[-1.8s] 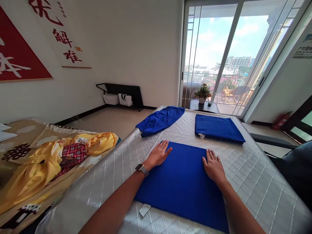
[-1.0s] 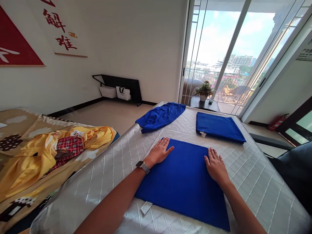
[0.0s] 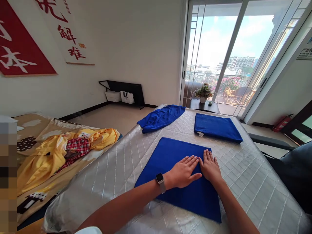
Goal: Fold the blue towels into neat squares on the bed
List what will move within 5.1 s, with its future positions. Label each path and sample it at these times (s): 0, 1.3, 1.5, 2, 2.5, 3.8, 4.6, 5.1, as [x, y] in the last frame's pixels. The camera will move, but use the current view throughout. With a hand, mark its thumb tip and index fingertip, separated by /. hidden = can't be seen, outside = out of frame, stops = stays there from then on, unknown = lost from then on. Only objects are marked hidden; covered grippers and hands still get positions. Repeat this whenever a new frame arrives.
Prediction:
left hand: [198, 174]/[199, 159] [164, 155]/[162, 145] [164, 155]/[161, 145] [164, 155]/[161, 145] [163, 155]/[162, 144] [164, 165]/[163, 151] [161, 164]/[160, 150] [161, 164]/[160, 151]
right hand: [200, 159]/[204, 151] [199, 159]/[205, 152] [199, 159]/[205, 152] [198, 170]/[204, 160] [198, 170]/[205, 160] [198, 170]/[205, 160] [199, 171]/[206, 161] [199, 182]/[206, 169]

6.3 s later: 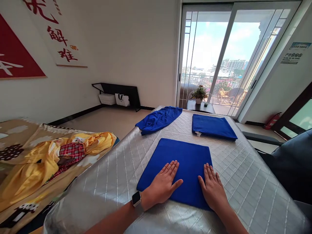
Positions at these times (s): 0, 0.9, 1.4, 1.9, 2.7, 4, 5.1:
left hand: [180, 183]/[180, 164] [159, 180]/[158, 162] [160, 176]/[159, 160] [209, 208]/[206, 180] [159, 184]/[153, 166] [158, 182]/[151, 166] [175, 164]/[172, 151]
right hand: [200, 178]/[204, 166] [202, 186]/[206, 172] [200, 193]/[205, 178] [202, 197]/[201, 182] [201, 193]/[205, 179] [201, 172]/[204, 162] [201, 172]/[204, 161]

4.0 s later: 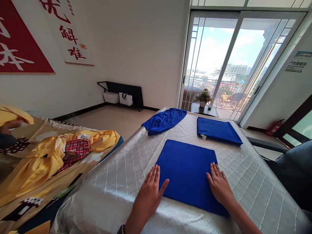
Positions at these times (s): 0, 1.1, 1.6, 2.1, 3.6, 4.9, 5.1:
left hand: [167, 182]/[160, 166] [183, 165]/[180, 153] [171, 158]/[168, 148] [172, 158]/[168, 149] [184, 157]/[179, 147] [171, 144]/[166, 139] [172, 144]/[166, 139]

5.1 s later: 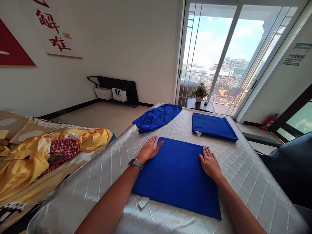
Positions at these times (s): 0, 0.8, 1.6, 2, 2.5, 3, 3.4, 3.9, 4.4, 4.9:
left hand: [163, 143]/[158, 137] [167, 146]/[165, 139] [170, 146]/[168, 138] [209, 158]/[207, 148] [181, 148]/[178, 141] [167, 144]/[164, 137] [167, 144]/[163, 137] [167, 143]/[164, 137] [167, 143]/[164, 137] [186, 153]/[183, 143]

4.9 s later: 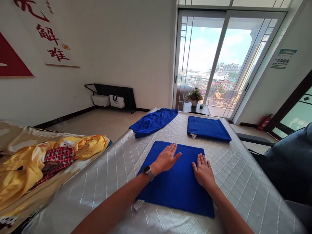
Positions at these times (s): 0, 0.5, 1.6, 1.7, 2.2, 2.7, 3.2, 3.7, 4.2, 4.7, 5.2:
left hand: [180, 155]/[178, 146] [192, 168]/[190, 155] [159, 155]/[155, 147] [159, 155]/[155, 147] [159, 155]/[155, 147] [162, 154]/[158, 145] [205, 189]/[204, 170] [168, 179]/[168, 162] [156, 176]/[154, 160] stops
right hand: [193, 163]/[199, 155] [194, 164]/[199, 156] [194, 165]/[199, 157] [195, 168]/[200, 158] [195, 177]/[201, 166] [195, 177]/[199, 166] [198, 181]/[197, 168] [195, 178]/[199, 166] unknown

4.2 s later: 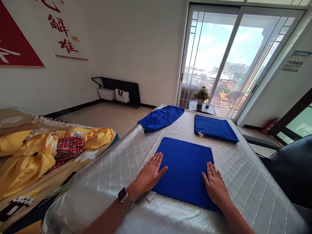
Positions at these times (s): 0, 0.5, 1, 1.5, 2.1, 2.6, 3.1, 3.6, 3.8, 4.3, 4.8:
left hand: [166, 170]/[164, 155] [166, 170]/[164, 155] [166, 170]/[163, 155] [166, 170]/[165, 154] [210, 207]/[209, 181] [155, 177]/[156, 163] [158, 180]/[155, 163] [159, 180]/[154, 163] [159, 180]/[154, 163] [161, 177]/[156, 160] [211, 176]/[207, 162]

